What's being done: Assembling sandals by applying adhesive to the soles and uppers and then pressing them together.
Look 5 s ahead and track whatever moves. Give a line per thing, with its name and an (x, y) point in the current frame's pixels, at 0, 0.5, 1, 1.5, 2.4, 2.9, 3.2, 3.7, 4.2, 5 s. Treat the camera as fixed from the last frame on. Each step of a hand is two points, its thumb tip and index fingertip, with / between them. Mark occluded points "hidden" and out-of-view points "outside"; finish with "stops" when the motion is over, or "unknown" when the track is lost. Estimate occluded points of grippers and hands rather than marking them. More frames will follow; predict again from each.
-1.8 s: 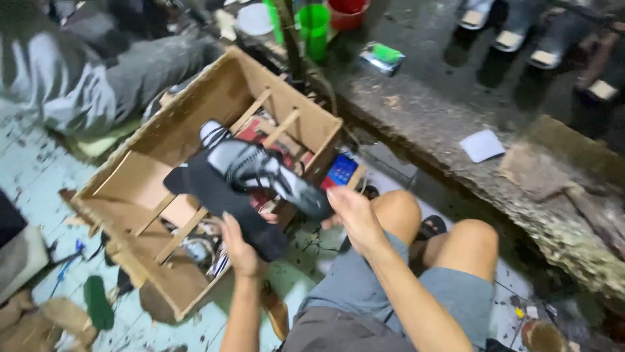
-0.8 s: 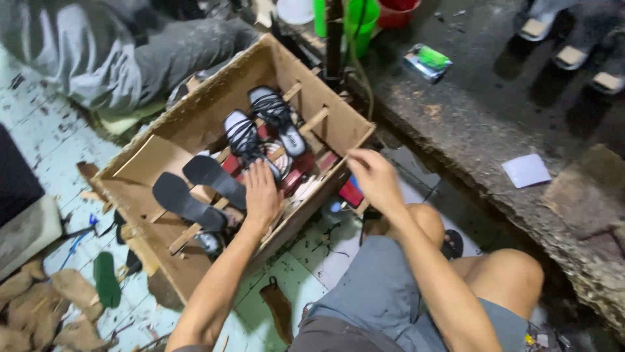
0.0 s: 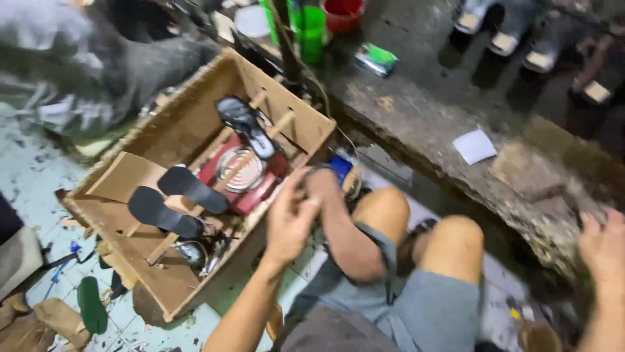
black strappy sandal with braided band: (342, 225) (447, 306) (465, 302) (470, 296) (451, 294) (457, 289) (489, 183) (481, 220) (458, 269) (483, 279)
wooden-handled hammer: (582, 211) (497, 326) (522, 329) (472, 296) (486, 263) (481, 274) (548, 311) (465, 311) (497, 305) (527, 307)
left hand: (316, 200)/(307, 171) (425, 264)/(428, 259) (431, 261)/(433, 259) (436, 262)/(437, 261) (425, 269)/(425, 269) (435, 269)/(435, 269) (386, 235)/(385, 210) (424, 288)/(418, 280) (422, 239)/(407, 223) (435, 258)/(435, 253)
right hand: (586, 217)/(600, 212) (460, 319)/(463, 320) (484, 319)/(478, 324) (452, 303)/(465, 310) (454, 269)/(458, 263) (456, 288)/(474, 291) (498, 316)/(487, 329) (433, 318)/(431, 317) (462, 315)/(453, 325) (489, 303)/(488, 323)

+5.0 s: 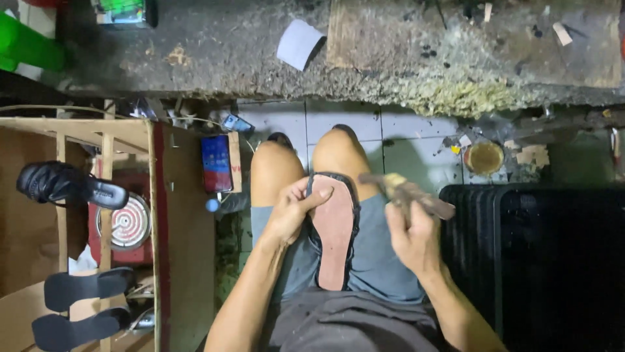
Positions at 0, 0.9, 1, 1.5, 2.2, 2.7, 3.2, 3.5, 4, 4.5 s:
black strappy sandal with braided band: (333, 231) (335, 232) (336, 234) (336, 234) (333, 236) (329, 238) (334, 239) (326, 238) (303, 197) (303, 220)
wooden-handled hammer: (412, 197) (371, 155) (366, 149) (348, 167) (348, 186) (350, 208) (348, 205) (398, 61) (417, 70) (417, 70)
left hand: (330, 191)/(329, 184) (342, 192)/(341, 179) (345, 190)/(343, 179) (337, 192)/(335, 188) (338, 194)/(329, 200) (342, 189)/(338, 191) (337, 194)/(336, 189) (314, 183)/(324, 203) (256, 182)/(255, 166) (251, 198)/(252, 202)
right hand: (393, 200)/(404, 216) (359, 171)/(378, 191) (360, 149)/(373, 175) (337, 189)/(355, 187) (356, 196)/(360, 187) (353, 213)/(358, 200) (345, 217)/(355, 208) (390, 65)/(420, 70) (312, 223)/(303, 199) (340, 199)/(322, 207)

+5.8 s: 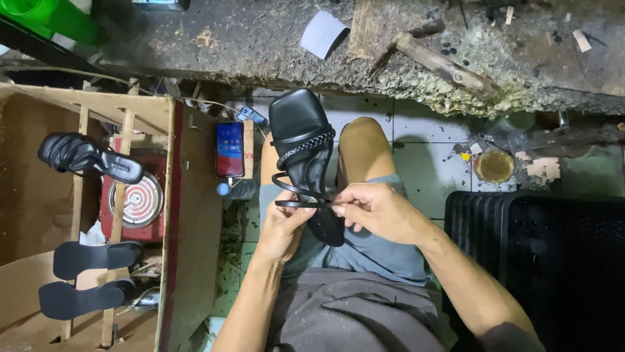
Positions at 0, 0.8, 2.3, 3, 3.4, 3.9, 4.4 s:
black strappy sandal with braided band: (308, 166) (295, 165) (259, 221) (276, 225) (204, 261) stops
black heeled outsole: (87, 298) (87, 298) (87, 298) (87, 298) (87, 298) (90, 268) (86, 266)
black heeled outsole: (97, 258) (97, 258) (97, 258) (89, 258) (334, 184) (473, 153) hidden
left hand: (315, 206)/(310, 181) (307, 200)/(300, 178) (240, 185)/(248, 178) (113, 249)/(82, 255) (228, 291)/(203, 267) (126, 257)/(106, 265) (141, 180)/(141, 179)
right hand: (338, 211)/(333, 211) (334, 209)/(332, 195) (352, 240)/(339, 228) (358, 231)/(352, 225) (355, 190)/(342, 181) (477, 183)/(477, 158) unknown

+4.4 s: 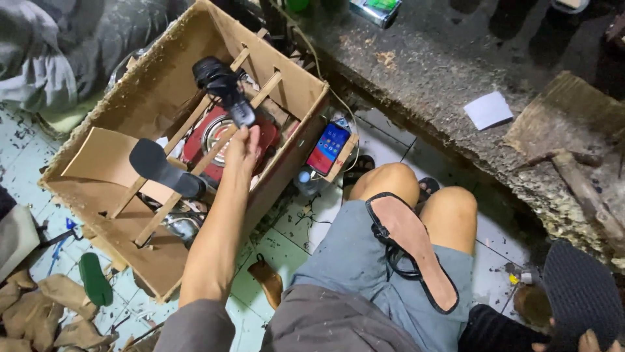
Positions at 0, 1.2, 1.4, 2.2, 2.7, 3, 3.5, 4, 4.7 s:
black strappy sandal with braided band: (412, 250) (498, 247) (494, 260) (469, 280) (471, 293) (459, 294) (440, 286) (446, 273) (519, 295)
black strappy sandal with white logo: (224, 91) (229, 116) stops
black heeled outsole: hidden (436, 296) (438, 297) (437, 296) (436, 301) (426, 302) (407, 289) (411, 281) (464, 296)
left hand: (247, 130)/(246, 129) (434, 231)/(446, 224) (439, 256)/(443, 227) (436, 252)/(442, 235) (430, 259)/(437, 245) (419, 259)/(426, 245) (395, 247)/(391, 246) (390, 250)/(390, 226) (447, 286)/(460, 244)

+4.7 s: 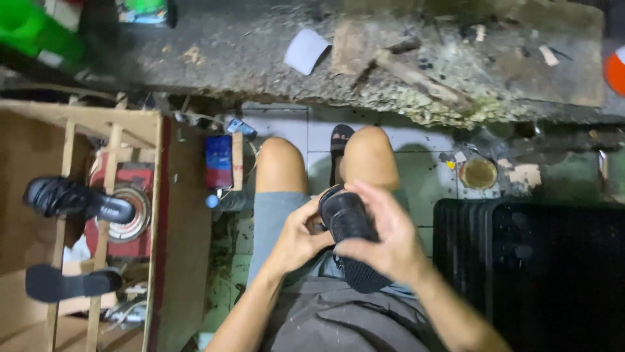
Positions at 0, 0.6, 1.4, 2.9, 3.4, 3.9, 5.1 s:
black strappy sandal with braided band: (344, 233) (316, 251) (306, 244) (319, 208) (323, 211) (317, 211) (316, 217)
black heeled outsole: (353, 240) (321, 250) (310, 245) (317, 215) (321, 218) (317, 219) (313, 226)
left hand: (347, 235)/(341, 191) (290, 229)/(315, 214) (281, 234)/(305, 221) (290, 241)/(300, 207) (291, 236)/(300, 207) (293, 227)/(301, 215) (285, 245)/(281, 217)
right hand: (338, 251)/(359, 182) (303, 265)/(324, 229) (293, 263)/(309, 229) (300, 223)/(307, 203) (298, 215)/(311, 211) (312, 226)/(315, 222) (304, 229)/(313, 215)

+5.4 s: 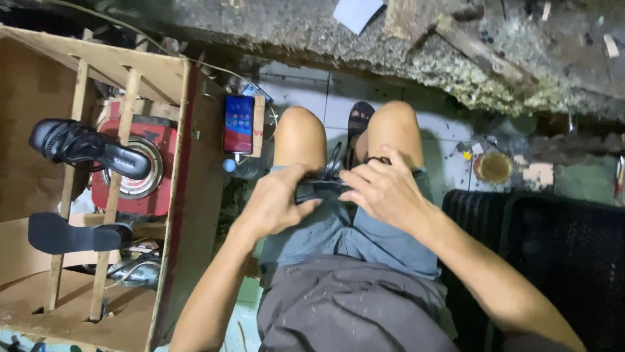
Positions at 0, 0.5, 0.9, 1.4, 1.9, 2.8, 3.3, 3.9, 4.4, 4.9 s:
black strappy sandal with braided band: (342, 180) (344, 177) (346, 179) (350, 179) (353, 180) (368, 168) (367, 173) (371, 173) (372, 180) (374, 186)
black heeled outsole: (340, 189) (342, 186) (344, 187) (348, 186) (353, 188) (366, 178) (365, 183) (368, 183) (369, 190) (371, 196)
left hand: (316, 203)/(317, 171) (331, 193)/(327, 176) (330, 194)/(328, 179) (328, 192)/(326, 179) (327, 192)/(327, 178) (388, 177)/(391, 160) (385, 175)/(393, 168) (392, 181)/(394, 174) (396, 191)/(396, 185) (395, 202)/(398, 194)
right hand: (341, 191)/(345, 176) (340, 188)/(348, 178) (347, 191)/(354, 183) (357, 192)/(362, 183) (368, 196)/(369, 180) (387, 175)/(396, 162) (395, 180)/(399, 166) (396, 177)/(406, 171) (409, 185)/(404, 187) (417, 195)/(410, 194)

